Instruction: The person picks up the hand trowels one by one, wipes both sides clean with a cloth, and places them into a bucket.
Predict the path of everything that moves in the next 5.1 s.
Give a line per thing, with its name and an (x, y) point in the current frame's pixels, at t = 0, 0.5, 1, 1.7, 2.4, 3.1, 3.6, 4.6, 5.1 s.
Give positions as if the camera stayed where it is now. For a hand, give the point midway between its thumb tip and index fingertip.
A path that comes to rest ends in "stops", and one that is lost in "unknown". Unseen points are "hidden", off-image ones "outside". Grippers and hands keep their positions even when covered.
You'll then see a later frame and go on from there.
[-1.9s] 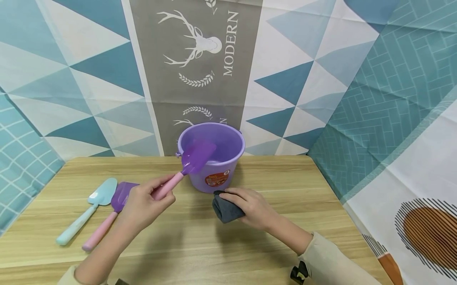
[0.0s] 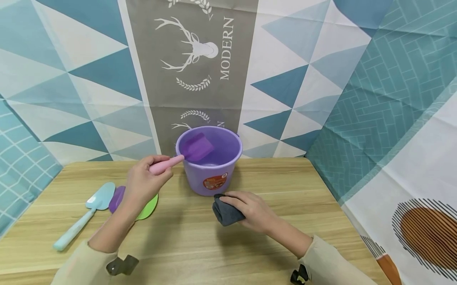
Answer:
purple trowel with pink handle: (184, 157) (182, 156) (181, 154) (183, 152) (188, 153) (187, 153) (186, 148) stops
left hand: (163, 165) (163, 161) (165, 151) (174, 143) (181, 139) (182, 140) (182, 144) stops

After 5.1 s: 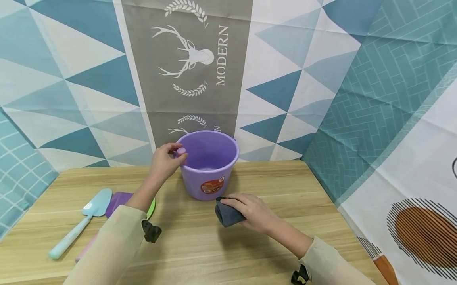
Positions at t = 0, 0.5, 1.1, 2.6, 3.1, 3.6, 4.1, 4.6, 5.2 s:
left hand: (178, 151) (174, 148) (155, 157) (94, 197) (70, 209) (56, 220) (61, 225) (72, 227) (76, 227)

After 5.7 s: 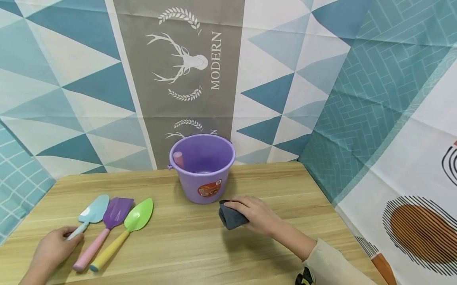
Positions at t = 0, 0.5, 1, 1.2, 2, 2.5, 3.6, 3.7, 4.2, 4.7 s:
light blue trowel: (86, 224) (82, 221) (87, 215) (91, 212) (110, 207) (124, 208) (152, 214) (154, 213) (165, 218) (179, 220)
dark gray cloth: (233, 215) (233, 215) (232, 215) (232, 215) (232, 215) (232, 215) (231, 213) (231, 214) (228, 212) (225, 212)
left hand: (71, 233) (68, 229) (72, 225) (77, 223) (92, 219) (102, 221) (129, 225) (131, 227) (142, 229) (159, 229)
right hand: (226, 215) (225, 215) (225, 214) (225, 214) (225, 214) (225, 214) (224, 212) (224, 212) (221, 211) (216, 211)

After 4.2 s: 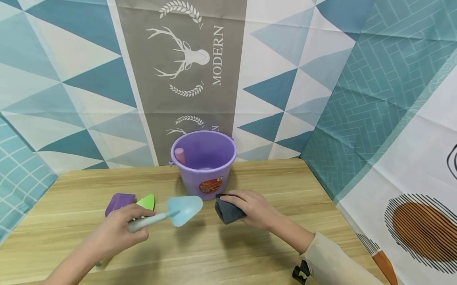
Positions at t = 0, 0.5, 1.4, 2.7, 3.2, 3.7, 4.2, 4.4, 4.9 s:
light blue trowel: (167, 215) (182, 217) (192, 215) (192, 209) (195, 209) (200, 206) (194, 208) (193, 206) (197, 206)
dark gray cloth: (230, 209) (226, 209) (219, 208) (231, 202) (226, 203) (225, 203) (238, 199) (236, 200) (224, 211)
left hand: (144, 225) (161, 225) (174, 222) (171, 218) (176, 218) (181, 216) (173, 217) (172, 217) (177, 215)
right hand: (222, 208) (218, 208) (209, 205) (216, 199) (212, 198) (208, 198) (223, 195) (221, 196) (205, 205)

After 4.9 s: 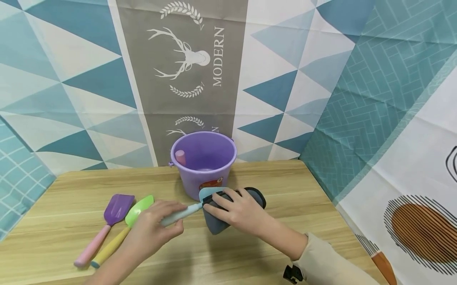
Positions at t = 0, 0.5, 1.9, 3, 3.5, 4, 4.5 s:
dark gray cloth: (224, 212) (236, 200) (239, 199) (236, 201) (244, 191) (247, 193) (246, 194)
left hand: (178, 216) (172, 218) (172, 217) (174, 220) (168, 218) (173, 214) (179, 213)
right hand: (206, 206) (220, 198) (225, 196) (221, 197) (236, 190) (233, 185) (234, 181)

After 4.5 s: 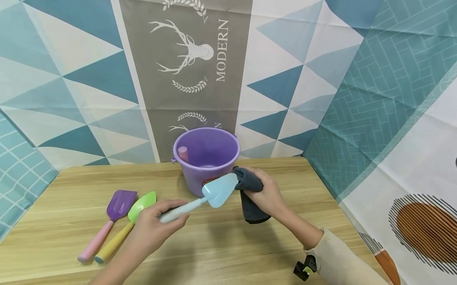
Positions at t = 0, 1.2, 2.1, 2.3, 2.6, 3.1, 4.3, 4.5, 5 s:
light blue trowel: (202, 200) (207, 190) (208, 187) (207, 187) (207, 191) (211, 188) (215, 191) (217, 190) (210, 194)
dark gray cloth: (250, 192) (241, 204) (233, 209) (236, 205) (245, 186) (236, 200) (239, 196) (234, 204) (249, 181)
left hand: (182, 211) (189, 204) (190, 201) (188, 201) (188, 204) (192, 203) (194, 205) (195, 204) (189, 207)
right hand: (238, 179) (232, 186) (222, 190) (225, 187) (239, 170) (227, 182) (233, 178) (227, 185) (245, 168)

